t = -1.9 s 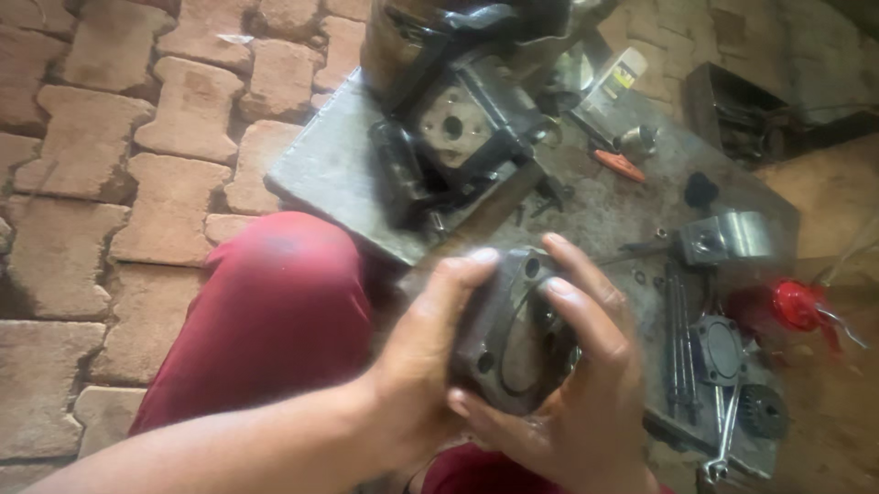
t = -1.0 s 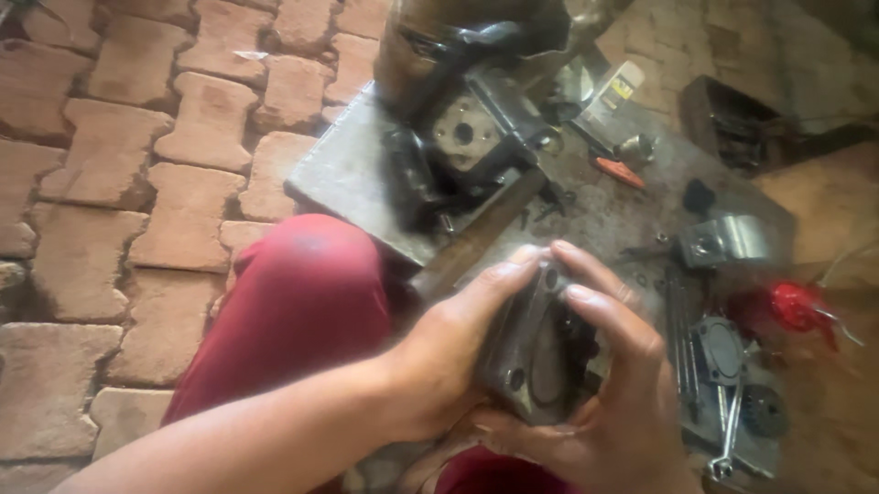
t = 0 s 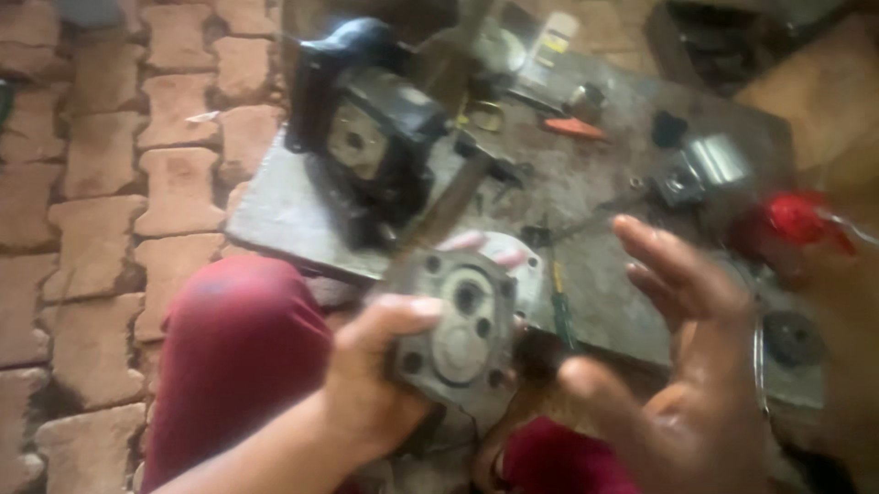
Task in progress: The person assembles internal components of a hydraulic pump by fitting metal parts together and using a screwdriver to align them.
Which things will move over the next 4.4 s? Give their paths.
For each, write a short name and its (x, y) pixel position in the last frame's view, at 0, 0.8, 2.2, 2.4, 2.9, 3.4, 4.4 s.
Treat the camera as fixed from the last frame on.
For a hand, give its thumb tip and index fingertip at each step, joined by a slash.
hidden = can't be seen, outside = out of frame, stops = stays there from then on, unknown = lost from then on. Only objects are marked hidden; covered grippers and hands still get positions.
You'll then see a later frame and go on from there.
grey metal pump plate with oval seal: (459, 329) (443, 310) (525, 297) (524, 300) (525, 302) (499, 332) (530, 336)
left hand: (424, 301)/(487, 238) (394, 291)/(466, 222) (472, 302)/(483, 235) (470, 302)/(485, 233) (474, 305)/(486, 238) (454, 294)/(461, 221) (491, 303)/(491, 252)
right hand: (572, 372)/(660, 254) (454, 418)/(508, 292) (556, 317)/(561, 260) (557, 315)/(562, 259) (553, 305)/(561, 256) (531, 309)/(553, 285) (541, 315)/(550, 268)

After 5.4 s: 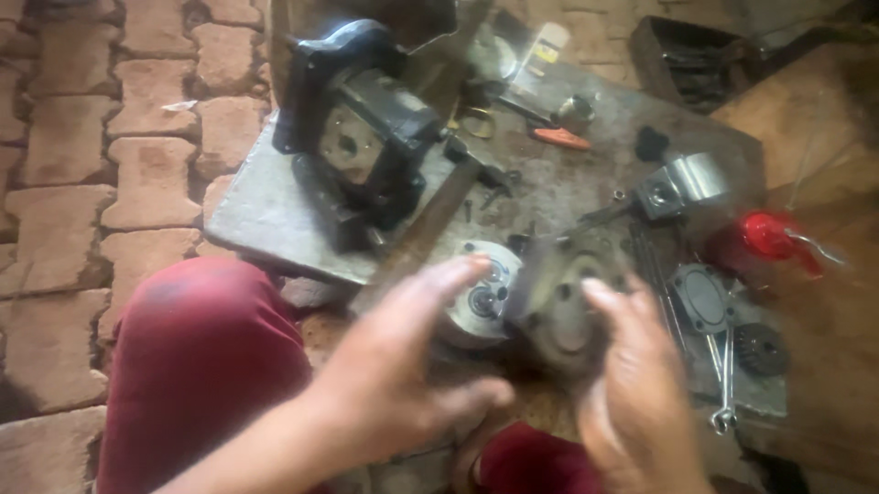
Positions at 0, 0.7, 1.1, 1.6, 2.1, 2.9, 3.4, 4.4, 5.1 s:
grey metal pump plate with oval seal: (566, 302) (521, 379) (486, 276) (511, 270) (516, 269) (492, 276) (493, 280) (493, 284) (496, 287)
silver pump body with bushings: (479, 291) (479, 291) (479, 291) (479, 291) (479, 291) (479, 332) (478, 334) (481, 336) (488, 337)
left hand: (500, 396)/(482, 257) (487, 354)/(485, 319) (452, 293)/(438, 275) (488, 330)/(464, 294) (493, 334)/(438, 234) (515, 340)/(458, 234) (513, 343)/(465, 239) (510, 349)/(459, 242) (534, 351)/(457, 243)
right hand: (598, 292)/(601, 263) (504, 369)/(516, 299) (518, 305)/(524, 250) (561, 233)/(527, 219) (561, 220)/(524, 217) (536, 229)/(505, 227) (529, 234)/(500, 233) (529, 241)/(508, 236) (519, 244)/(504, 236)

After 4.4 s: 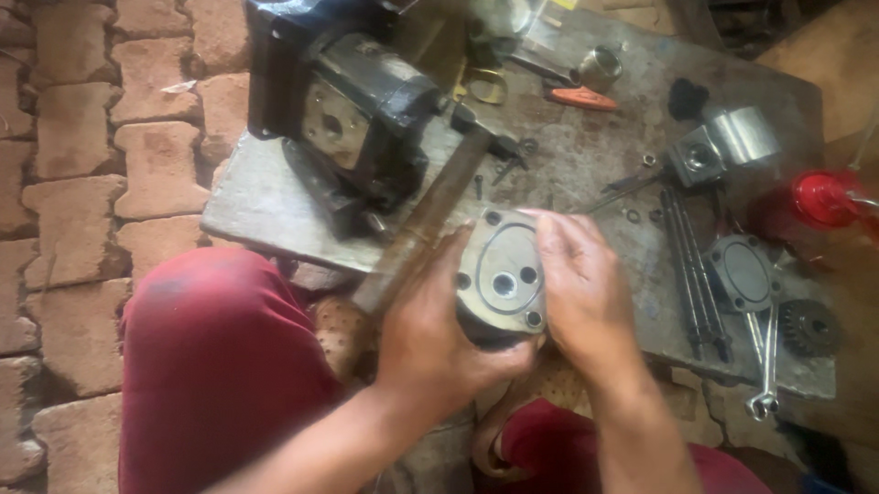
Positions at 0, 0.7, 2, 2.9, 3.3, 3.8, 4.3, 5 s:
grey metal pump plate with oval seal: (505, 270) (509, 274) (486, 267) (493, 267) (499, 262) (485, 260) (523, 260) (523, 293)
left hand: (525, 341)/(465, 225) (551, 344)/(463, 228) (491, 340)/(445, 228) (510, 340)/(458, 232) (508, 338)/(455, 233) (504, 342)/(468, 229) (486, 227)/(498, 200) (483, 272)/(497, 239)
right hand: (545, 221)/(523, 215) (535, 224)/(519, 215) (458, 319)/(484, 200) (452, 317)/(484, 207) (456, 309)/(494, 209) (453, 307)/(495, 195) (582, 226)/(550, 208) (585, 270)/(551, 246)

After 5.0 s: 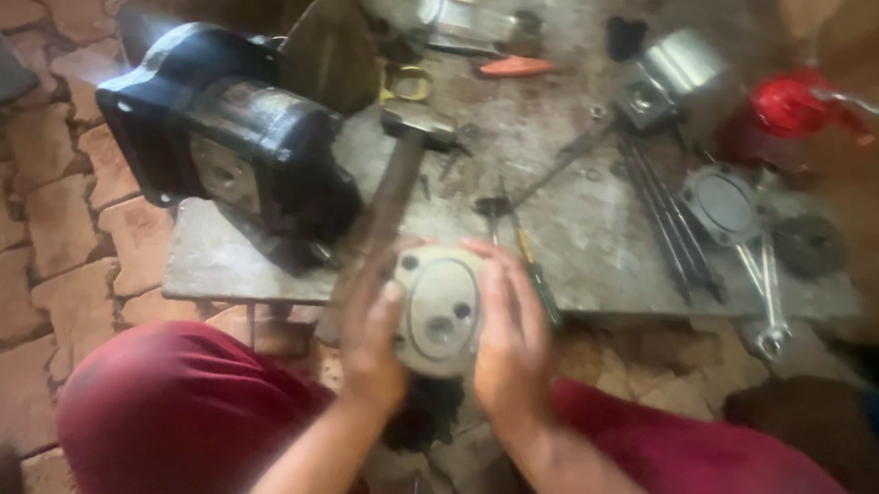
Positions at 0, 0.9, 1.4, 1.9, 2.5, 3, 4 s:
grey metal pump plate with oval seal: (442, 307) (461, 362) (467, 295) (445, 273) (441, 282) (452, 275) (452, 261)
silver pump body with bushings: hidden (459, 325) (452, 329) (441, 335) (437, 352) (447, 349) (449, 322)
left hand: (391, 296)/(411, 255) (408, 324)/(401, 286) (416, 260)/(416, 236) (394, 266)/(399, 222) (391, 270)/(396, 228) (393, 260)/(404, 225) (494, 330)/(394, 222)
right hand: (498, 270)/(465, 252) (525, 406)/(503, 387) (531, 271)/(504, 266) (497, 124)/(491, 154) (522, 233)/(525, 219) (517, 329)/(525, 275) (476, 337)/(523, 265)

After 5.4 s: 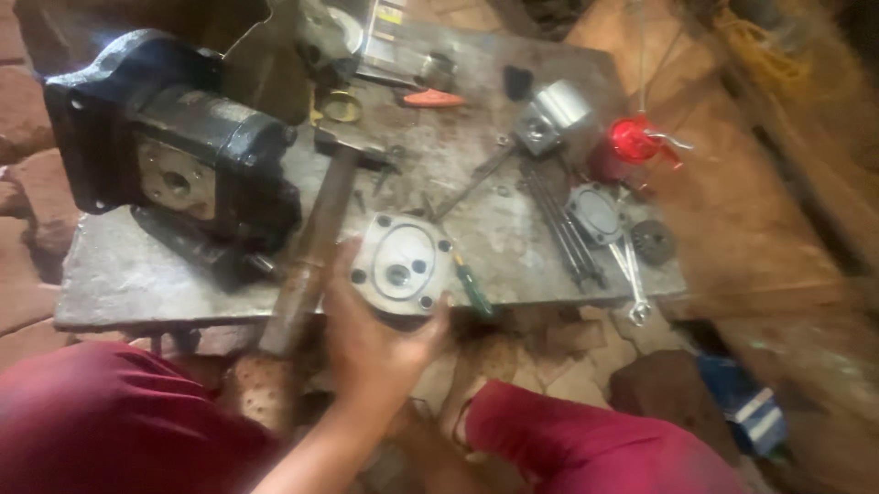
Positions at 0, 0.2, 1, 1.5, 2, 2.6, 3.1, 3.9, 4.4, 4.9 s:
grey metal pump plate with oval seal: (401, 262) (407, 270) (403, 265) (394, 264) (394, 272) (401, 277) (404, 278) (398, 275) (389, 265) (381, 268)
shiny aluminium gear housing: (551, 117) (551, 117) (551, 117) (551, 117) (551, 117) (554, 125) (555, 120) (567, 101) (458, 157) (406, 207)
dark green rag: hidden hidden (464, 289) (437, 395) stops
left hand: (442, 300)/(351, 241) (446, 306)/(353, 245) (436, 316)/(347, 244) (433, 301)/(340, 243) (435, 311)/(343, 251) (444, 312)/(352, 252) (444, 316)/(352, 252) (439, 313)/(343, 253) (430, 300)/(332, 246) (430, 304)/(329, 251)
right hand: (355, 433)/(354, 407) (363, 440)/(360, 410) (446, 249)/(442, 226) (484, 349)/(484, 313) (540, 146)/(601, 113) (532, 145)/(586, 116) (536, 137)/(585, 104) (592, 139)/(607, 97) (514, 156)/(538, 79) (486, 199)/(488, 121)

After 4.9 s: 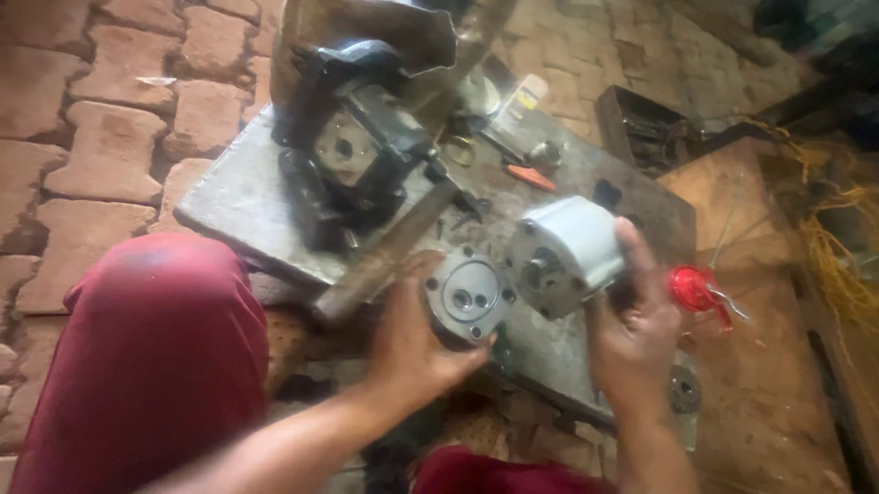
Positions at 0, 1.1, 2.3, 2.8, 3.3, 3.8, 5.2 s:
grey metal pump plate with oval seal: (468, 292) (473, 296) (453, 318) (458, 323) (453, 322) (456, 325) (454, 318)
shiny aluminium gear housing: (566, 255) (487, 258) (388, 303) (372, 305) (380, 305) (358, 312) (334, 306)
left hand: (490, 343)/(436, 257) (491, 350)/(438, 259) (490, 361)/(438, 261) stops
right hand: (585, 282)/(622, 224) (568, 283)/(584, 229) (533, 291)/(518, 282) (530, 297)/(514, 293) (533, 309)/(518, 299) (524, 312)/(514, 311) (465, 312)/(507, 241)

